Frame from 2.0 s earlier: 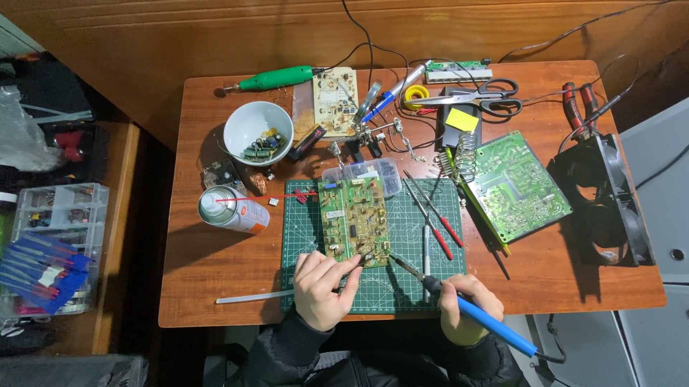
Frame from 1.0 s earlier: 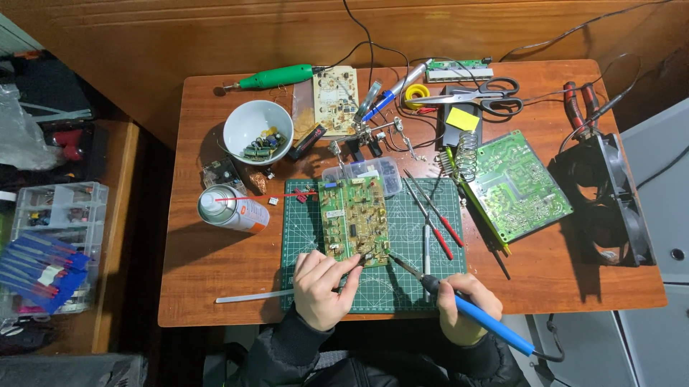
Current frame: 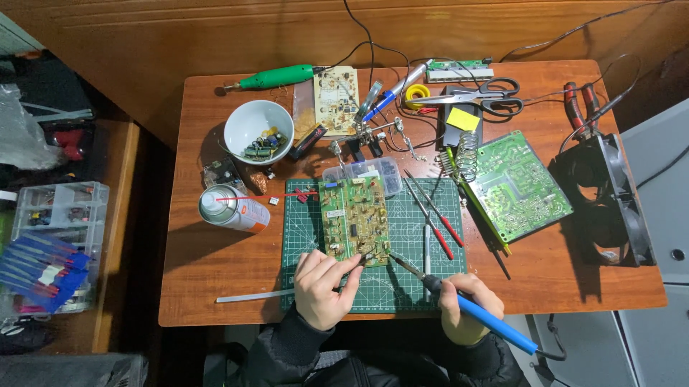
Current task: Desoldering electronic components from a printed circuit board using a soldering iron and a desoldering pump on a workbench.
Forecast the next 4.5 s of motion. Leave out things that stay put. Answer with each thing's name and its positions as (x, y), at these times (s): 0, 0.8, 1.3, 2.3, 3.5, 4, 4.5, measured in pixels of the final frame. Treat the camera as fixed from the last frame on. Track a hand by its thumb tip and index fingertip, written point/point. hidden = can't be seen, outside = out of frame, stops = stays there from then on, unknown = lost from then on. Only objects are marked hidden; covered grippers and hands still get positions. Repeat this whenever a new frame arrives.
blue-handled soldering iron: (467, 305) (467, 304) (467, 305) (468, 307) (476, 316) stops
black tweezers: (357, 267) (357, 267) (358, 266) (357, 266) (349, 288) (349, 287) (322, 290)
left hand: (360, 266)/(359, 258) (361, 266)/(358, 257) (361, 266)/(358, 257) (360, 267)/(358, 258) (353, 290)/(349, 284) (352, 289)/(349, 280) (334, 289)/(328, 283)
right hand: (445, 283)/(443, 286) (446, 280)/(444, 286) (445, 281)/(442, 284) (446, 285)/(444, 290) (463, 293)/(459, 300) (463, 293)/(460, 299) (462, 293)/(454, 297)

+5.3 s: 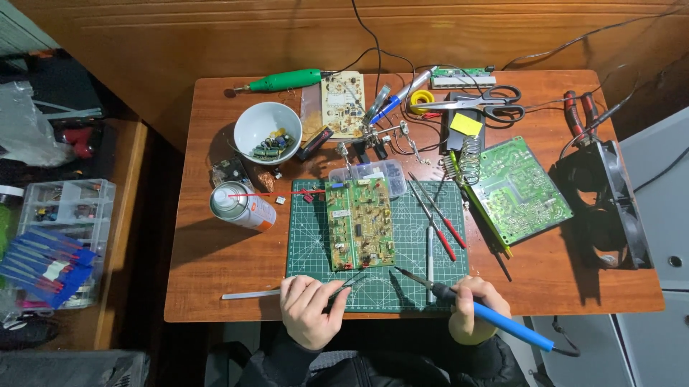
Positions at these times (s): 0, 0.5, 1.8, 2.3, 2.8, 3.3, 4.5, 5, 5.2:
blue-handled soldering iron: (476, 309) (490, 301) (463, 207) stops
black tweezers: (341, 287) (342, 292) (368, 289) (365, 289) (356, 294) (351, 297) (366, 295) (427, 275) (421, 273)
left hand: (349, 286)/(342, 285) (346, 288)/(344, 284) (366, 285)/(361, 279) (365, 284)/(361, 279) (358, 287)/(351, 284) (351, 293)/(348, 287) (374, 286)/(366, 283) (419, 263)/(418, 262) (397, 279)/(387, 270)
right hand: (461, 290)/(456, 294) (478, 298)/(471, 277) (432, 221)/(470, 182) (429, 242)/(478, 202) (422, 270)/(431, 247) (425, 268)/(435, 244) (425, 268)/(429, 269) (436, 267)/(437, 264) (428, 272)/(429, 261)

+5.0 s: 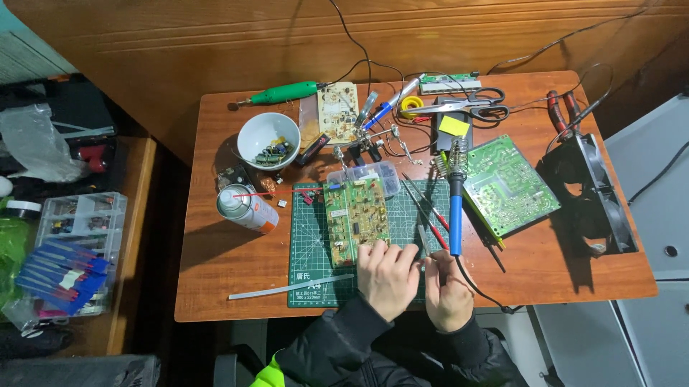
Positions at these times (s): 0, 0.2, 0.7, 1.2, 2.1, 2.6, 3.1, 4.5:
silver craft knife: (426, 250) (420, 252) (395, 274) (411, 264) (398, 309) (392, 314) stops
translucent hot glue stick: (293, 287) (293, 287) (291, 292) (306, 291) stops
left hand: (414, 256)/(412, 254) (393, 271)/(383, 263) (340, 280)/(332, 280) (354, 280)/(349, 277) (358, 278)/(354, 279) (361, 278)/(359, 276) (360, 275)/(358, 280) (364, 276)/(358, 284)
right hand: (430, 260)/(432, 258) (423, 265)/(423, 254) (400, 287)/(387, 273) (412, 279)/(401, 265) (390, 295)/(384, 291) (381, 295)/(394, 313) (381, 298)/(393, 315) (374, 294)/(389, 309)

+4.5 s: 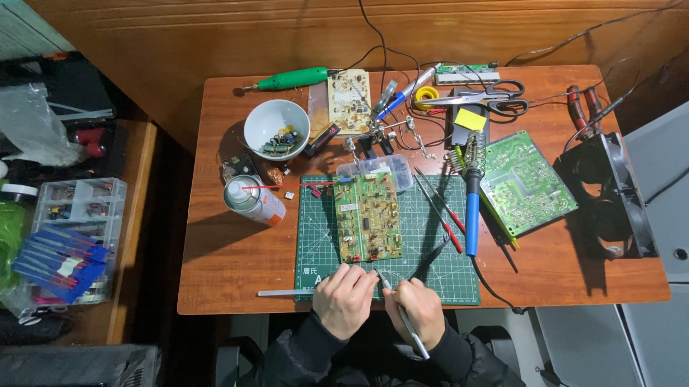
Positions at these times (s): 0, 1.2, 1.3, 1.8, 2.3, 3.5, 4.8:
silver craft knife: (402, 312) (401, 312) (401, 311) (401, 314) (408, 317) (429, 306) (404, 317)
right hand: (385, 291)/(400, 308) (387, 288)/(402, 309) (386, 289)/(401, 307) (386, 298)/(396, 304) (394, 295)/(406, 311) (417, 282)/(427, 297) (389, 295)/(401, 312)

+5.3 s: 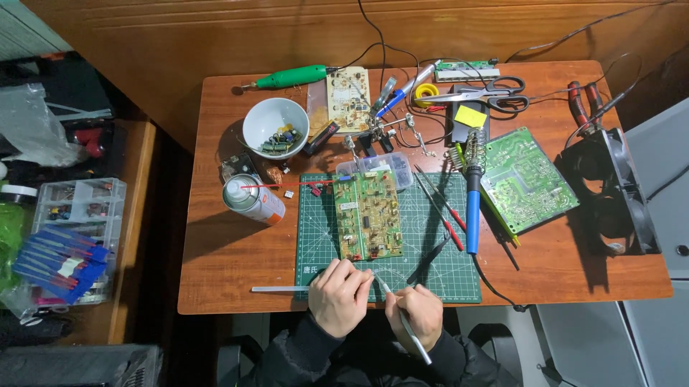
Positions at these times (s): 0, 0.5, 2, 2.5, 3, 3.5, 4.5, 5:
translucent hot glue stick: (314, 288) (314, 288) (317, 287) (316, 290) (315, 289) (313, 290) (305, 276) (306, 277)
left hand: (372, 272)/(360, 286) (371, 271)/(361, 287) (371, 272)/(361, 289) (369, 272)/(362, 287) (370, 272)/(359, 289) (370, 281)/(357, 299) (363, 269)/(361, 263) (364, 269)/(361, 270)

